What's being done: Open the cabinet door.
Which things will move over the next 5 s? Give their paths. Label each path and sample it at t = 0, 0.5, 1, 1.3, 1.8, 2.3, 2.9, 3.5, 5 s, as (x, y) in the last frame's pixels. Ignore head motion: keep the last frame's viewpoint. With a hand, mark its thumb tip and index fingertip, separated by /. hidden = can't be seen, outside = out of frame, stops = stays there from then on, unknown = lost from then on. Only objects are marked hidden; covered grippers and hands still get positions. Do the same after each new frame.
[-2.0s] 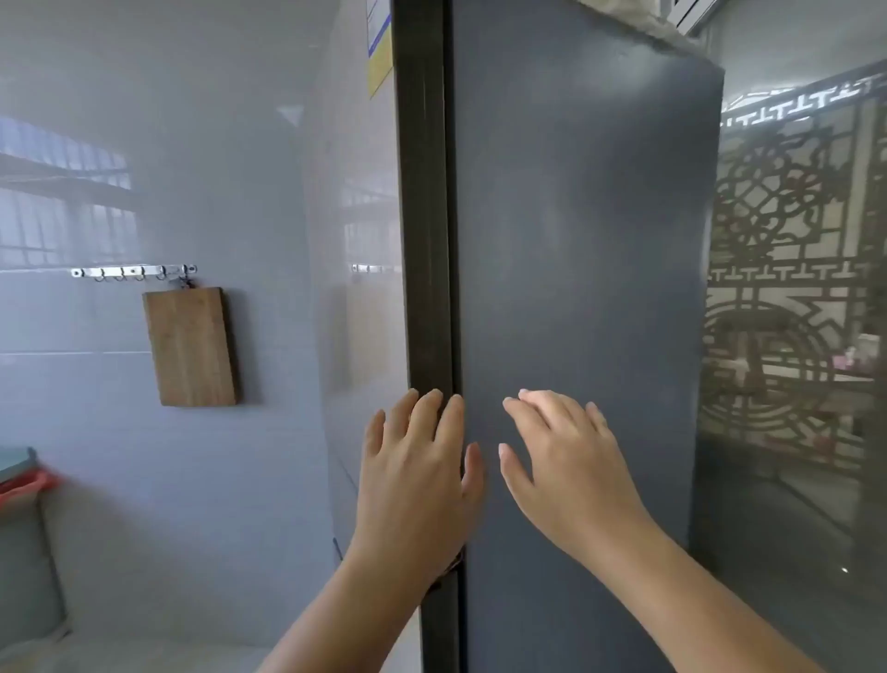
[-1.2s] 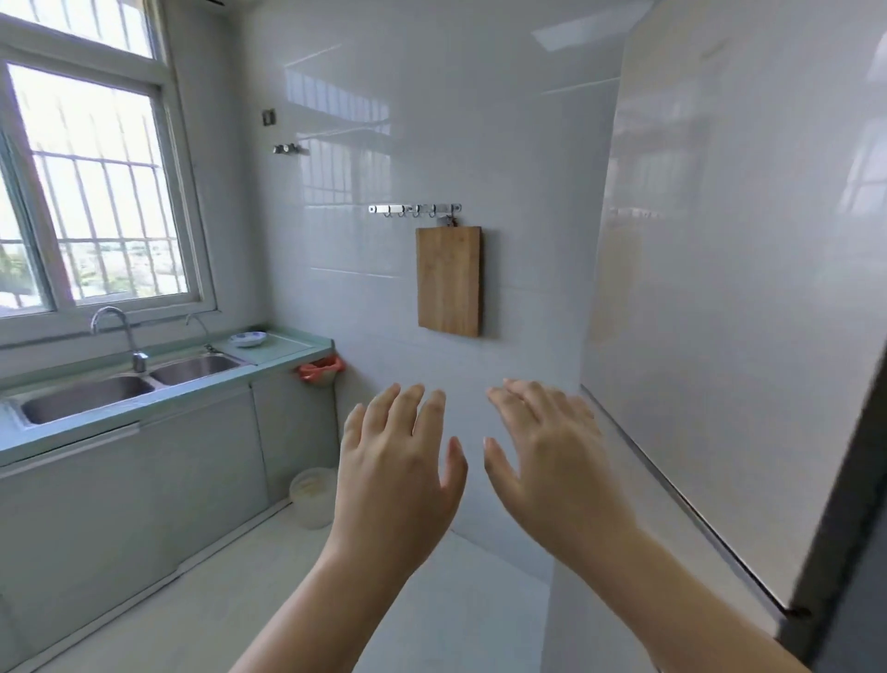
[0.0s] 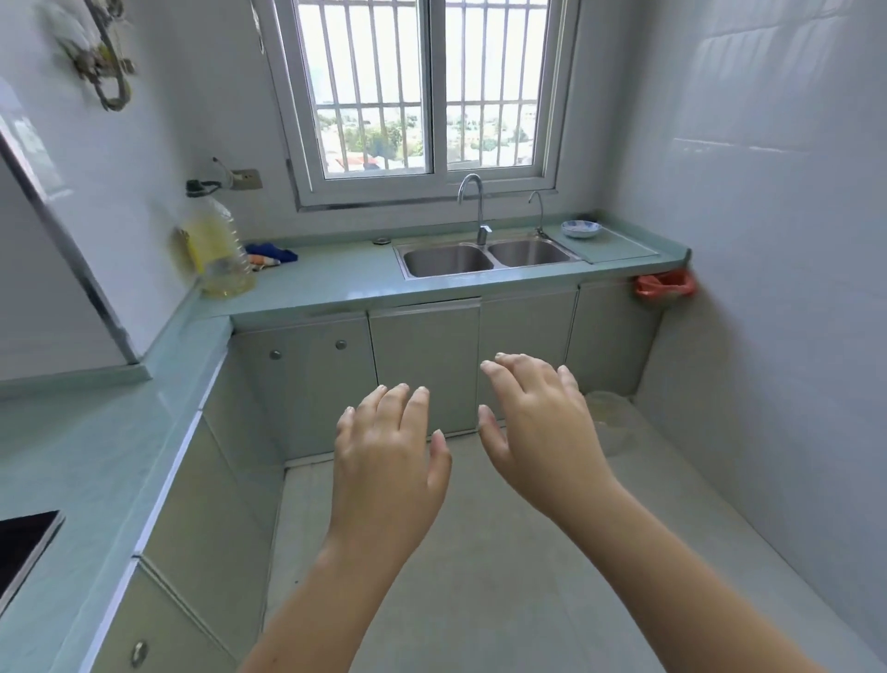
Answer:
gray-green cabinet door: (213, 525) (213, 525) (213, 525) (213, 525) (213, 525) (213, 525) (213, 525) (194, 510) (228, 488)
left hand: (435, 436)/(421, 413) (386, 378)/(369, 374) (328, 341)/(316, 343) (272, 322)/(262, 327) (200, 340)/(188, 348) (192, 382)/(169, 382) (193, 424)/(184, 434) (180, 443)/(172, 435) (204, 447)/(200, 461)
right hand: (485, 419)/(490, 380) (425, 379)/(423, 347) (354, 336)/(350, 320) (296, 319)/(290, 307) (231, 327)/(223, 325) (191, 355)/(177, 356) (185, 407)/(165, 415) (178, 426)/(161, 437) (193, 435)/(166, 438)

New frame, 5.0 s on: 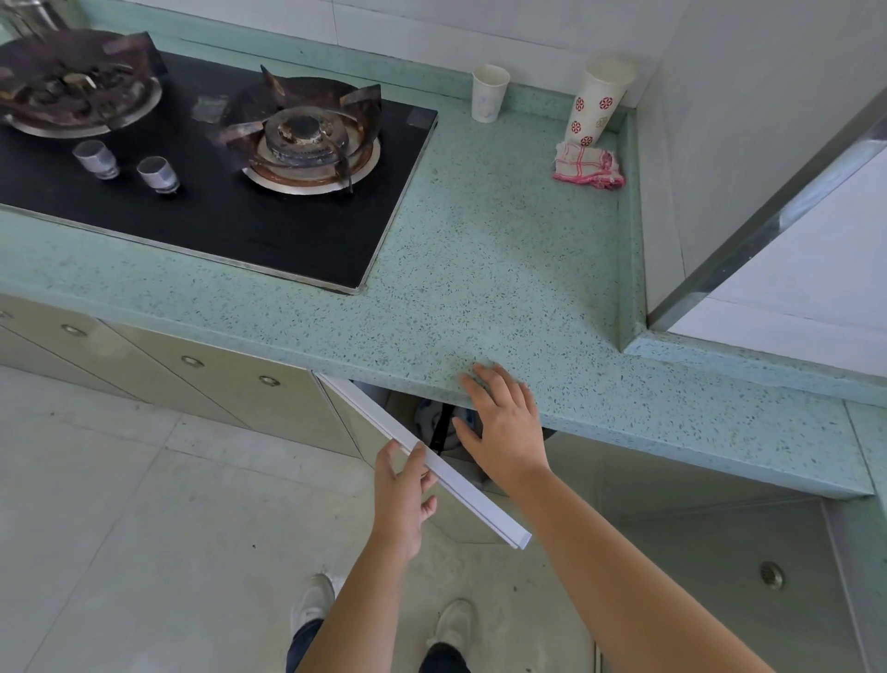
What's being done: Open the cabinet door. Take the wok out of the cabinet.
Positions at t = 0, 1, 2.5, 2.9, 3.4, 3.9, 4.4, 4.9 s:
gray-green cabinet door: (420, 465) (365, 508) (247, 526) (330, 430) stops
left hand: (422, 441)/(409, 434) (369, 501)/(326, 464) (342, 502)/(295, 461) (399, 472)/(379, 446) (423, 439)/(414, 419) (439, 414)/(429, 403) (451, 432)/(446, 428) (447, 438)/(449, 430)
right hand: (457, 424)/(465, 386) (436, 416)/(451, 372) (442, 425)/(458, 392) (435, 476)/(439, 447) (434, 428)/(441, 412) (454, 404)/(464, 396) (440, 413)/(440, 419) (433, 411)/(434, 418)

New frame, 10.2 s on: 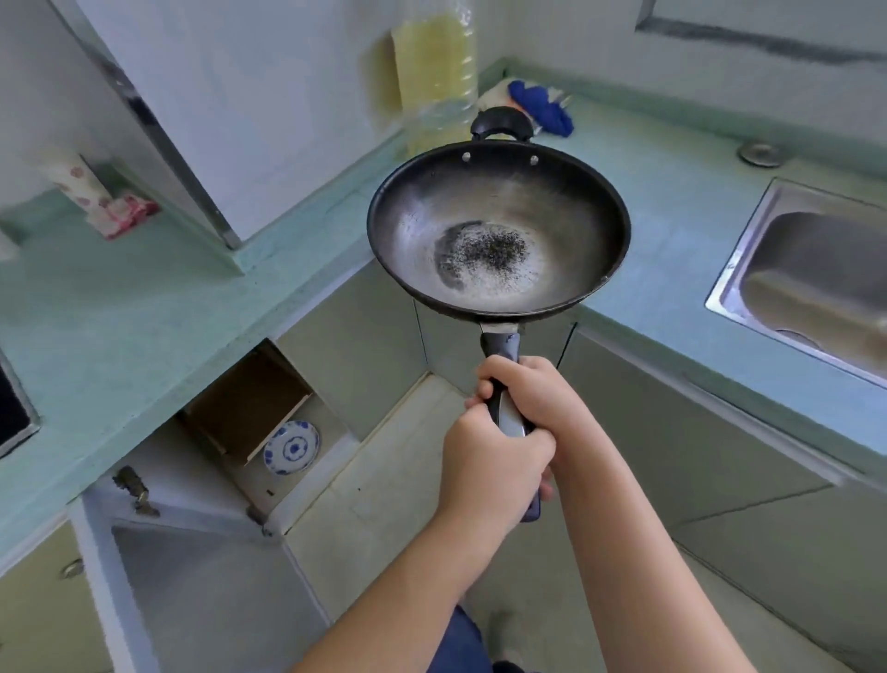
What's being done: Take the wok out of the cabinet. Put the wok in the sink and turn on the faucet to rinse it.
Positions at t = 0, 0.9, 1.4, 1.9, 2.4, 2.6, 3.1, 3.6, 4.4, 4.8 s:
black wok with long handle: (499, 230) (834, 205) (880, 250) outside (876, 292) (877, 295) (874, 291) (871, 298) stops
left hand: (532, 434)/(528, 417) (779, 379)/(778, 368) (882, 393)/outside outside outside outside outside outside/(881, 372) outside outside
right hand: (476, 377)/(492, 396) (733, 323)/(757, 324) (829, 346)/(849, 341) (859, 374)/(881, 369) (846, 371)/(864, 379) (843, 371)/(858, 382) (882, 391)/(872, 392) outside outside outside

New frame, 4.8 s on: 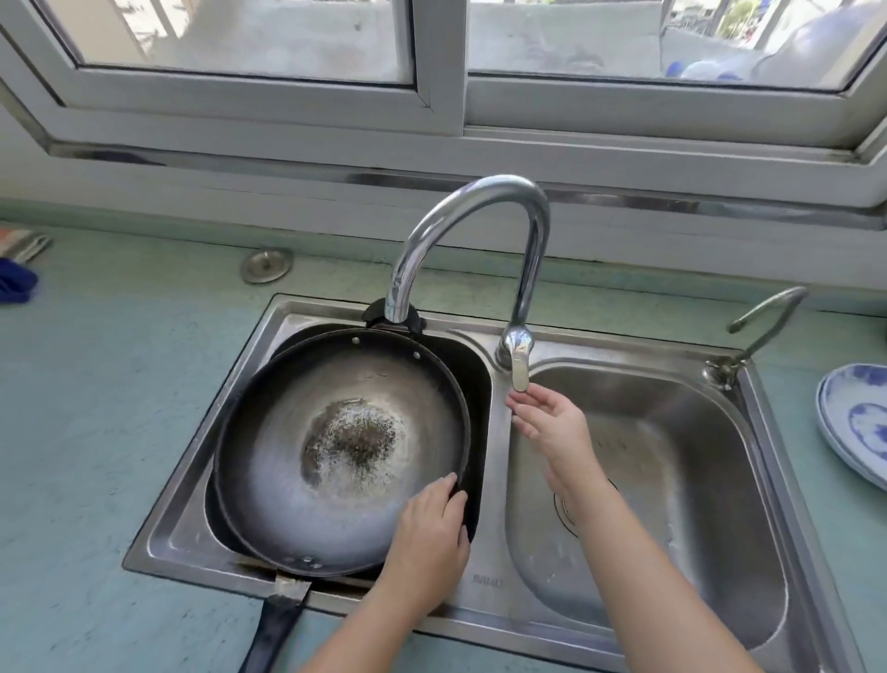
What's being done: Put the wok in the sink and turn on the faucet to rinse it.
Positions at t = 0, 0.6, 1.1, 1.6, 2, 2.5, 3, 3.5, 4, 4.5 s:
left hand: (457, 532)/(465, 499) (457, 529)/(469, 493) (444, 537)/(452, 499) (362, 557)/(366, 528) (297, 632)/(301, 574) outside/(251, 631) outside/(256, 663) outside/(246, 657) outside/(247, 657) outside/(262, 647)
right hand: (518, 412)/(522, 390) (520, 393)/(522, 374) (520, 410)/(517, 392) (452, 470)/(462, 440) (355, 564)/(388, 513) (264, 672)/(304, 613) outside/(282, 659) outside/(271, 640) outside/(271, 641) outside/(278, 655)

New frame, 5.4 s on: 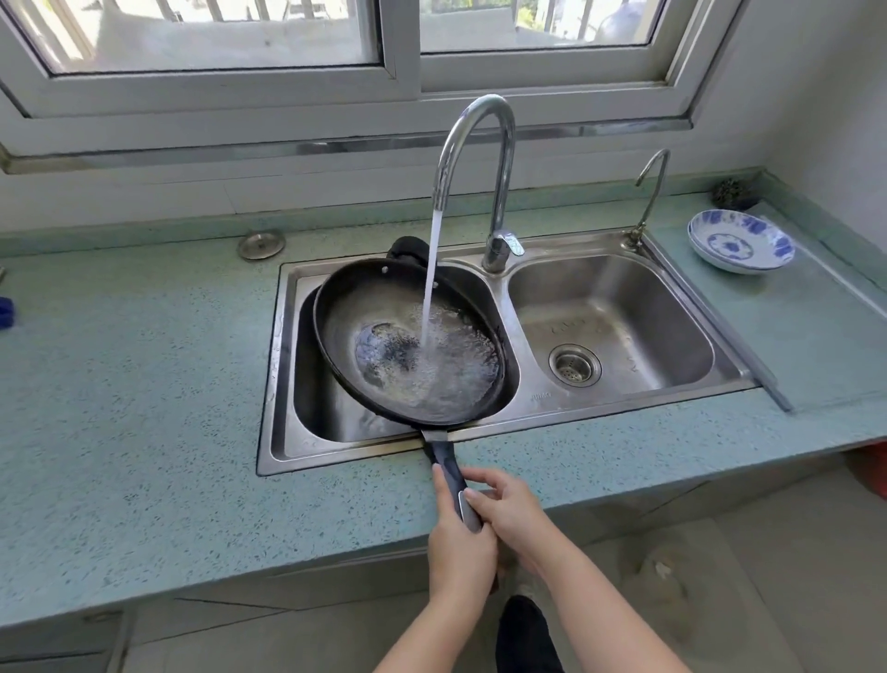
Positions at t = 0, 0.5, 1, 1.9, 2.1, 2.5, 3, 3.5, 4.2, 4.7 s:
black wok with long handle: (409, 343) (410, 347) (409, 346) (420, 324) (416, 319) (415, 318) (387, 329) (411, 322) (415, 303) (419, 303)
left hand: (486, 501)/(435, 456) (459, 526)/(419, 463) (443, 523)/(444, 479) (420, 534)/(410, 521) (406, 532)/(391, 519) (375, 525)/(377, 502) (393, 524)/(391, 521) (437, 505)/(435, 494) (446, 462)/(453, 456) (456, 459)/(457, 474)
right hand: (464, 492)/(452, 471) (430, 492)/(434, 475) (420, 494)/(423, 482) (393, 453)/(376, 459) (381, 450)/(373, 457) (367, 453)/(362, 461) (371, 460)/(378, 462) (402, 447)/(412, 442) (405, 416)/(432, 417) (414, 416)/(445, 417)

